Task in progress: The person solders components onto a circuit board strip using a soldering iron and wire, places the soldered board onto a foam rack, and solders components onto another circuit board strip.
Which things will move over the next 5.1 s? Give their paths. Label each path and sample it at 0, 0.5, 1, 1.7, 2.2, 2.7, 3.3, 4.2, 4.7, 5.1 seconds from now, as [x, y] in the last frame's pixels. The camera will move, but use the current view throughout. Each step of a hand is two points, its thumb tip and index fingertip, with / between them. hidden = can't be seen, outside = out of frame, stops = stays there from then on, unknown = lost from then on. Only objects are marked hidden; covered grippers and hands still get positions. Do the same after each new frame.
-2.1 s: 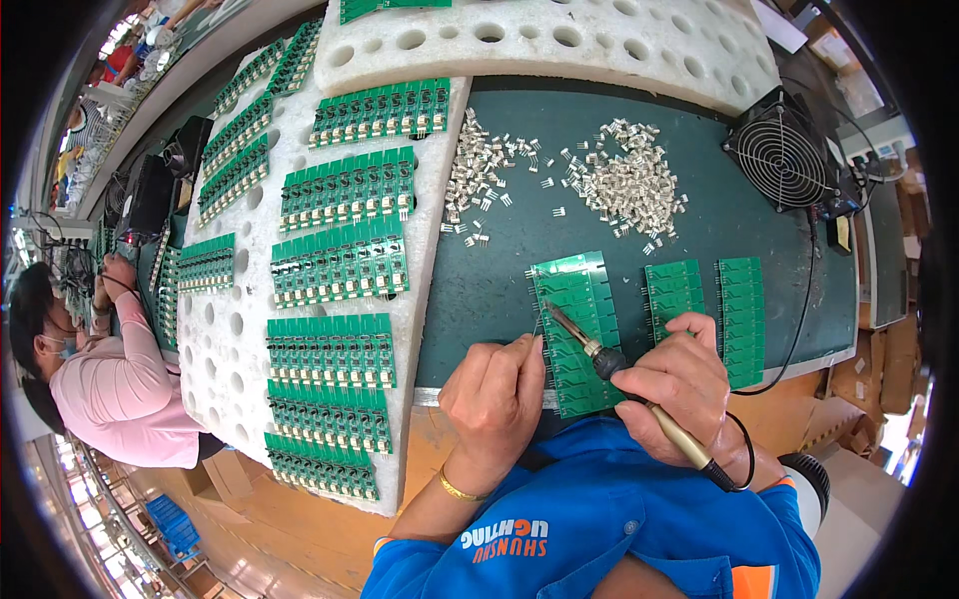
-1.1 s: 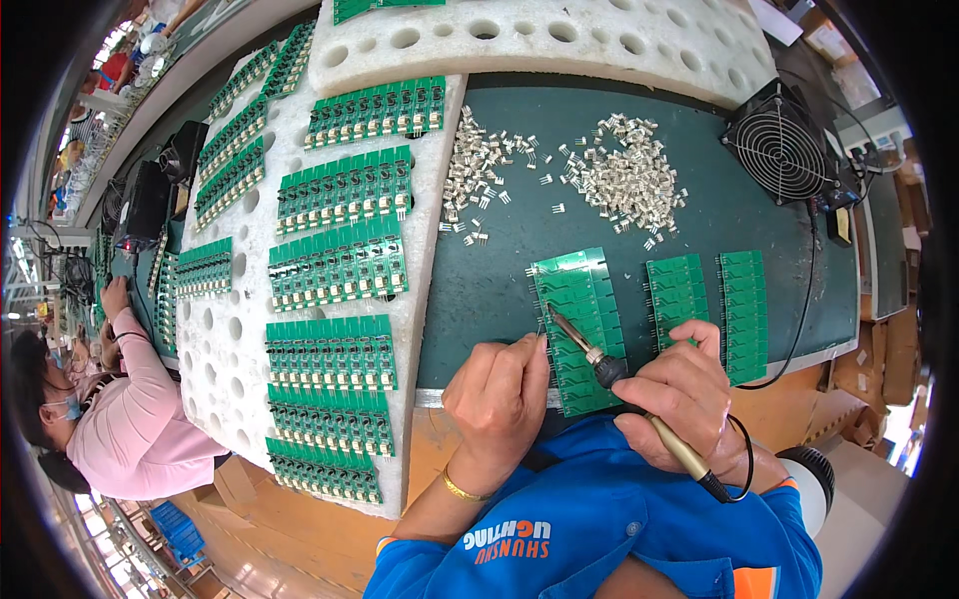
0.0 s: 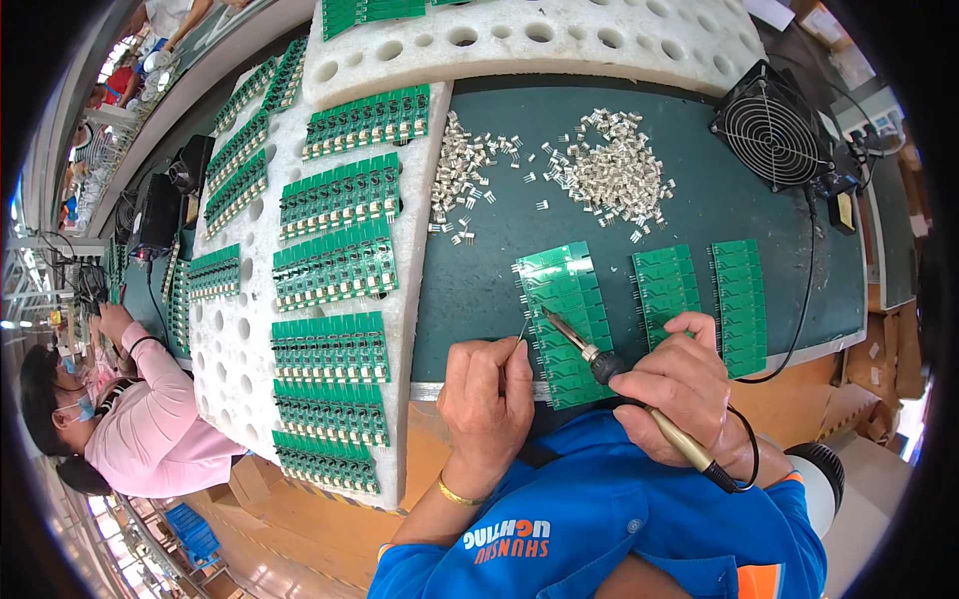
thin silver solder wire: [524, 328] [527, 332] [529, 333] [532, 333] [534, 335] [533, 335] [521, 338] [532, 348] stops

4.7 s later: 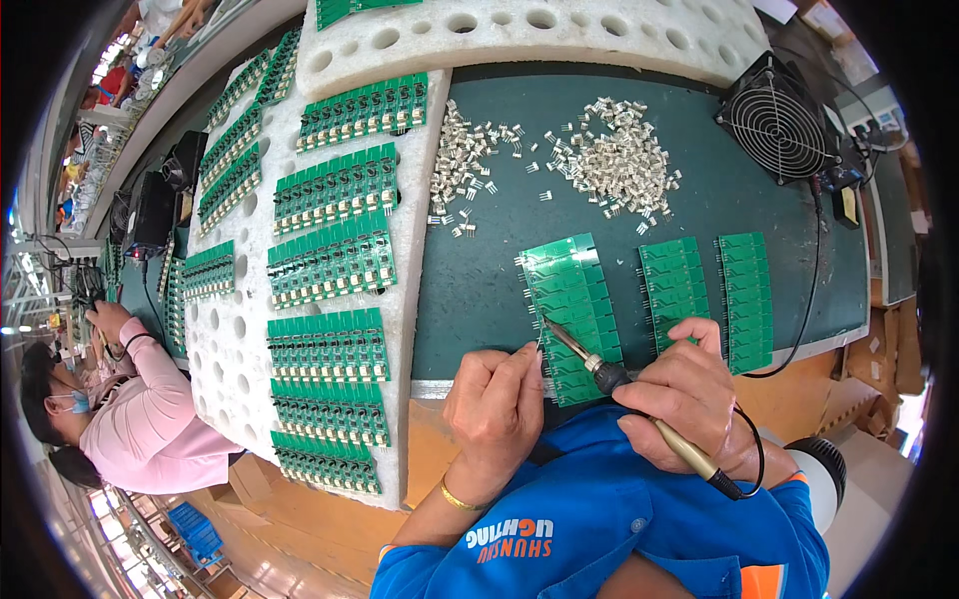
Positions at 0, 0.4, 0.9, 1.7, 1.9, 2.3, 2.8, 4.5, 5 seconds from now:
soldering iron with gold and black handle: [611, 379] [611, 384] [611, 389] [611, 392] [611, 394] [619, 393] [617, 396] [614, 406] [613, 409]

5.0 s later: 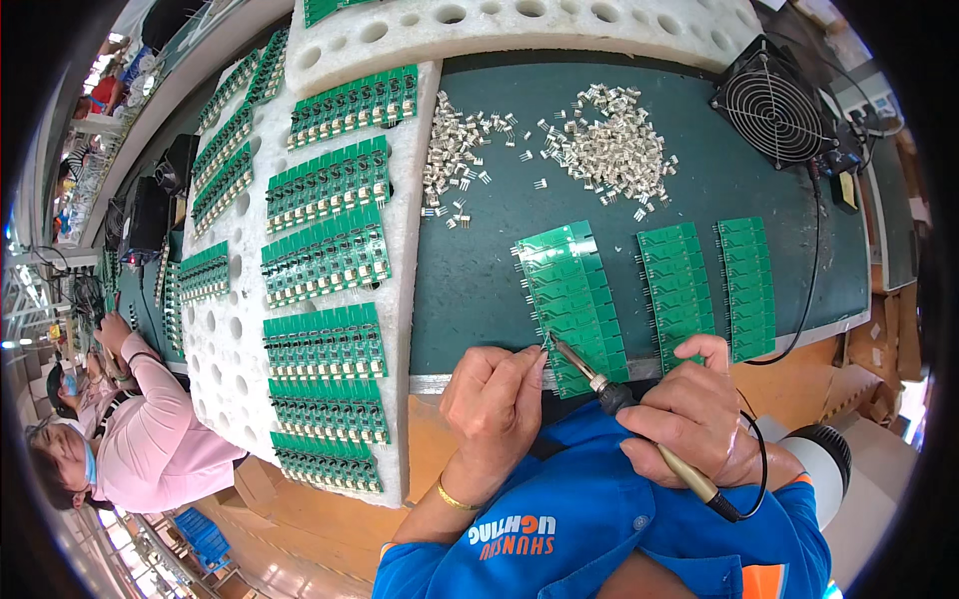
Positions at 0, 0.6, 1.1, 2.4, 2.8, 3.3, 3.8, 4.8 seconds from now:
thin silver solder wire: [544, 343] [543, 343] [516, 355] [544, 356] stops
left hand: [538, 357]/[532, 350] [536, 355]/[532, 351] [519, 365]/[510, 355] [535, 373]/[530, 366] [537, 373]/[533, 367] [541, 370]/[539, 370] stops

